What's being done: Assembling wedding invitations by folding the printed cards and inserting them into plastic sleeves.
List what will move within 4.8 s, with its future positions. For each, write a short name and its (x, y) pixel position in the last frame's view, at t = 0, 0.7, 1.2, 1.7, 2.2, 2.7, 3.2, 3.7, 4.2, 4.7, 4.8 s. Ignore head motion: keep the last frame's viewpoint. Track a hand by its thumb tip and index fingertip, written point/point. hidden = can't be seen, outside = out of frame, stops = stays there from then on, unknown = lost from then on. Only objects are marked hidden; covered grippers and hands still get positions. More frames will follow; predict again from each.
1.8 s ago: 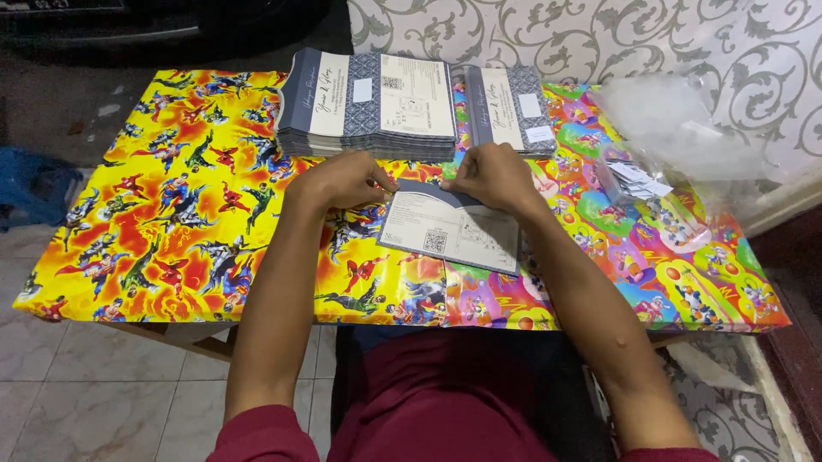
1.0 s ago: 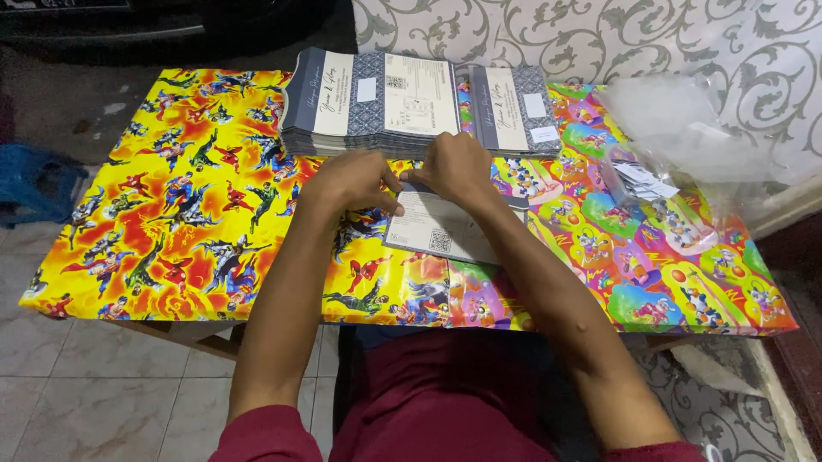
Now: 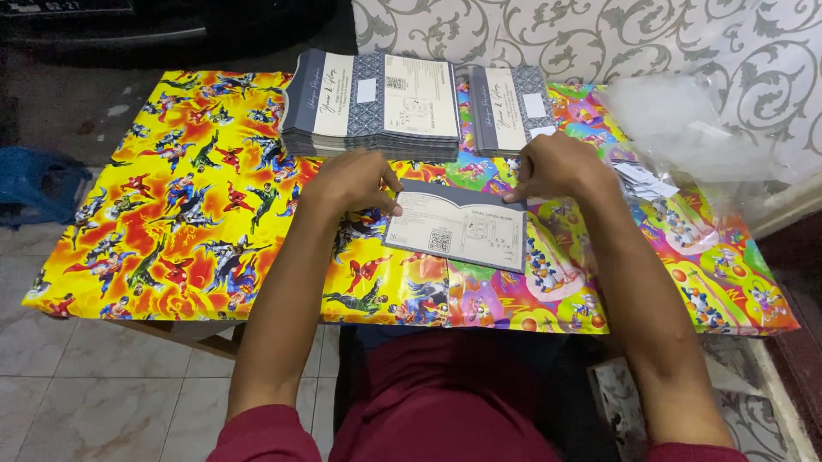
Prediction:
right hand: (509, 202)/(523, 189) (524, 225)/(526, 215) (527, 227)/(526, 218) (522, 228)/(520, 219) (518, 228)/(517, 220) (492, 215)/(496, 207) (450, 196)/(455, 186) (415, 177)/(428, 172) (412, 177)/(429, 171) (472, 201)/(493, 191) (484, 204)/(499, 192)

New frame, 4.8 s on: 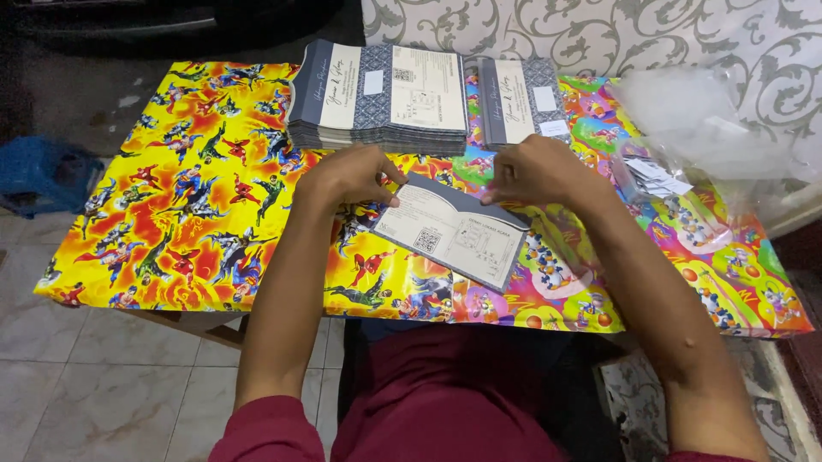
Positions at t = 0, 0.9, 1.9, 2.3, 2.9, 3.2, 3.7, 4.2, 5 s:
folded navy and cream invitation card: (453, 230) (453, 230) (464, 222) (478, 178) (470, 178) (465, 192) (464, 197) stops
left hand: (393, 205)/(406, 186) (426, 183)/(431, 178) (430, 191)/(432, 179) (441, 144)/(433, 139) (434, 193)/(425, 188) (437, 202)/(425, 194) (409, 199)/(411, 167) stops
right hand: (490, 199)/(506, 187) (498, 213)/(502, 200) (500, 197)/(503, 180) (528, 140)/(531, 139) (506, 196)/(521, 192) (494, 219)/(510, 213) (529, 227)/(547, 208) (536, 243)/(544, 217) (512, 240)/(524, 223)

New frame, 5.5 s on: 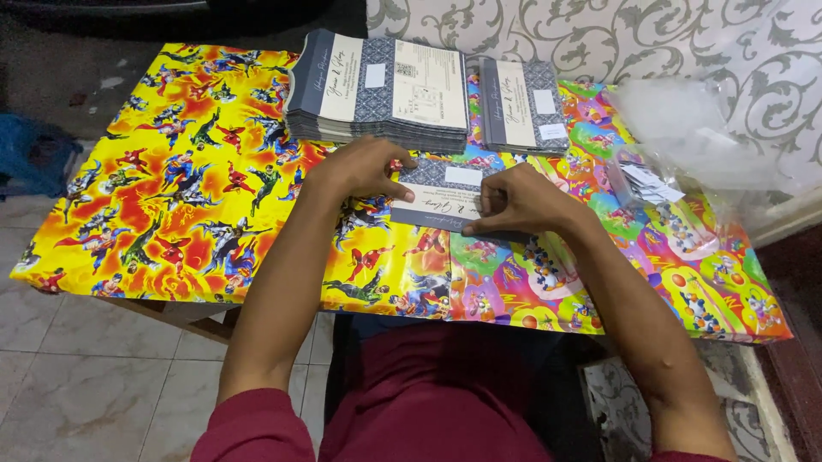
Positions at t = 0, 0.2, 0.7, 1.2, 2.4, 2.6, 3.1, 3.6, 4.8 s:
folded navy and cream invitation card: (460, 199) (459, 200) (460, 199) (460, 200) (463, 199) (463, 199) (459, 222) stops
right hand: (469, 232)/(484, 218) (449, 226)/(470, 214) (398, 216)/(428, 216) (395, 213)/(428, 216) (497, 234)/(503, 217) (533, 242)/(536, 215) (541, 205)/(552, 202) (534, 205)/(539, 201) (506, 200)/(513, 194)

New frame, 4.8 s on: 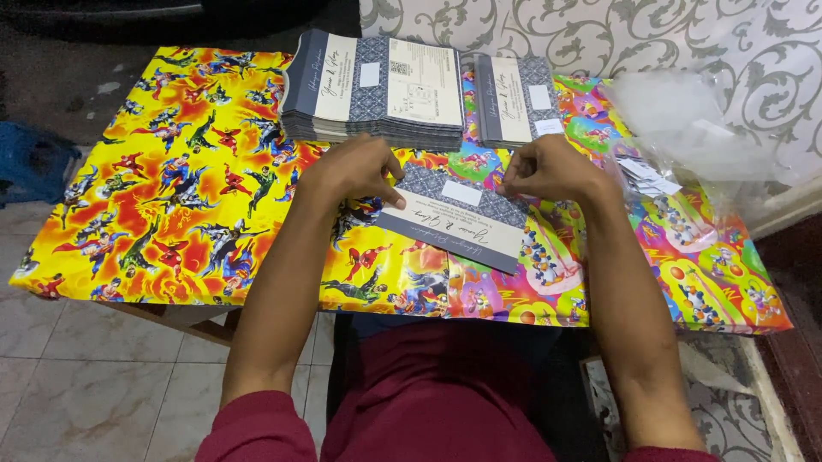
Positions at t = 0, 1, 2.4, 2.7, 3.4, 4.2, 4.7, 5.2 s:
folded navy and cream invitation card: (455, 218) (456, 217) (456, 218) (455, 219) (455, 218) (463, 213) (464, 212) (465, 202)
left hand: (399, 204)/(402, 176) (400, 207)/(399, 175) (401, 209)/(397, 176) (402, 207)/(398, 177) (402, 202)/(399, 176) (404, 210)/(400, 181) (442, 190)/(439, 158) (459, 186)/(461, 156)
right hand: (503, 196)/(509, 190) (408, 164)/(429, 102) (401, 159)/(433, 113) (418, 167)/(447, 114) (520, 201)/(527, 130) (514, 202)/(521, 174) (511, 213)/(517, 174) (506, 198)/(508, 160)

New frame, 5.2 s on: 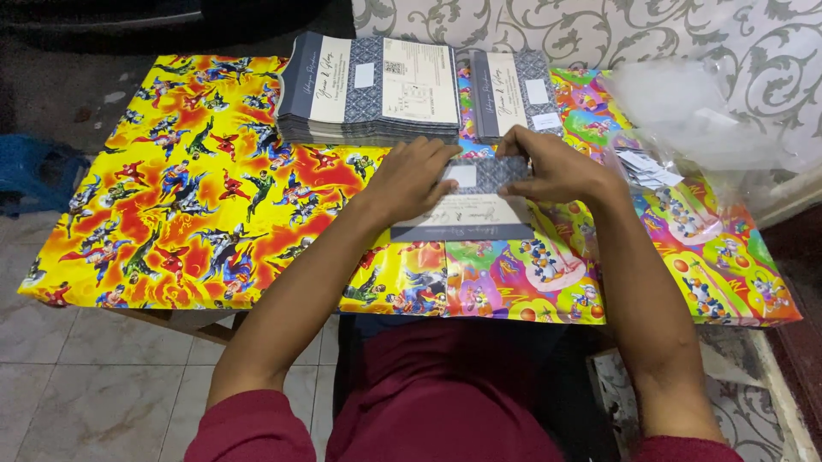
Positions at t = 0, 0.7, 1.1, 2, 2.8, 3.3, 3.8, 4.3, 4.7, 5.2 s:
folded navy and cream invitation card: (462, 199) (406, 125) (402, 130) stops
clear plastic sleeve: hidden hidden hidden (575, 66) (523, 104) (492, 87) (461, 112) (453, 124) (444, 116) (430, 112)
small bunch of clear plastic sleeves: hidden hidden (676, 99) (603, 53) (596, 32) (661, 51) (681, 87) (672, 105) stops
left hand: (456, 183)/(457, 153) (389, 131)/(366, 118) (384, 137)/(356, 111) (432, 123)/(403, 83) (430, 130)/(430, 128) (402, 101)/(401, 102) (405, 114)/(402, 99) (404, 106)/(399, 102) (386, 117)/(398, 102) (375, 91)/(373, 78)
right hand: (503, 194)/(504, 155) (666, 130)/(693, 140) (688, 116)/(697, 123) (611, 63)/(607, 66) (619, 64)/(599, 71) (719, 61)/(698, 61) (713, 88)/(727, 78) (523, 113)/(540, 141) (493, 135)/(497, 151) (494, 113)/(492, 122)

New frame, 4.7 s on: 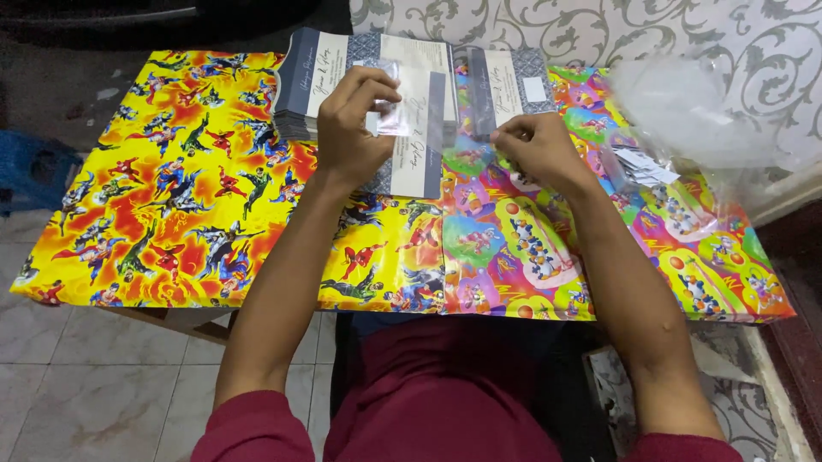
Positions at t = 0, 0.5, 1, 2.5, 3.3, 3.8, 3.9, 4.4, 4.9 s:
clear plastic sleeve: (443, 113) (429, 109) (382, 136) (373, 155) (370, 158) (370, 159) (370, 159) (375, 157) (378, 147)
left hand: (385, 114)/(398, 99) (373, 87)/(372, 74) (421, 102)/(407, 81) (387, 95)/(407, 87) (416, 113)/(411, 89) (416, 116)/(415, 77) (412, 117)/(417, 78) (396, 115)/(412, 79) (386, 108)/(399, 72)
right hand: (492, 133)/(495, 148) (493, 110)/(491, 120) (451, 145)/(446, 150) (442, 158)/(428, 133) (436, 168)/(429, 140) (439, 154)/(437, 137) (440, 153)/(439, 137) (442, 156)/(439, 137) (448, 148)/(445, 121)

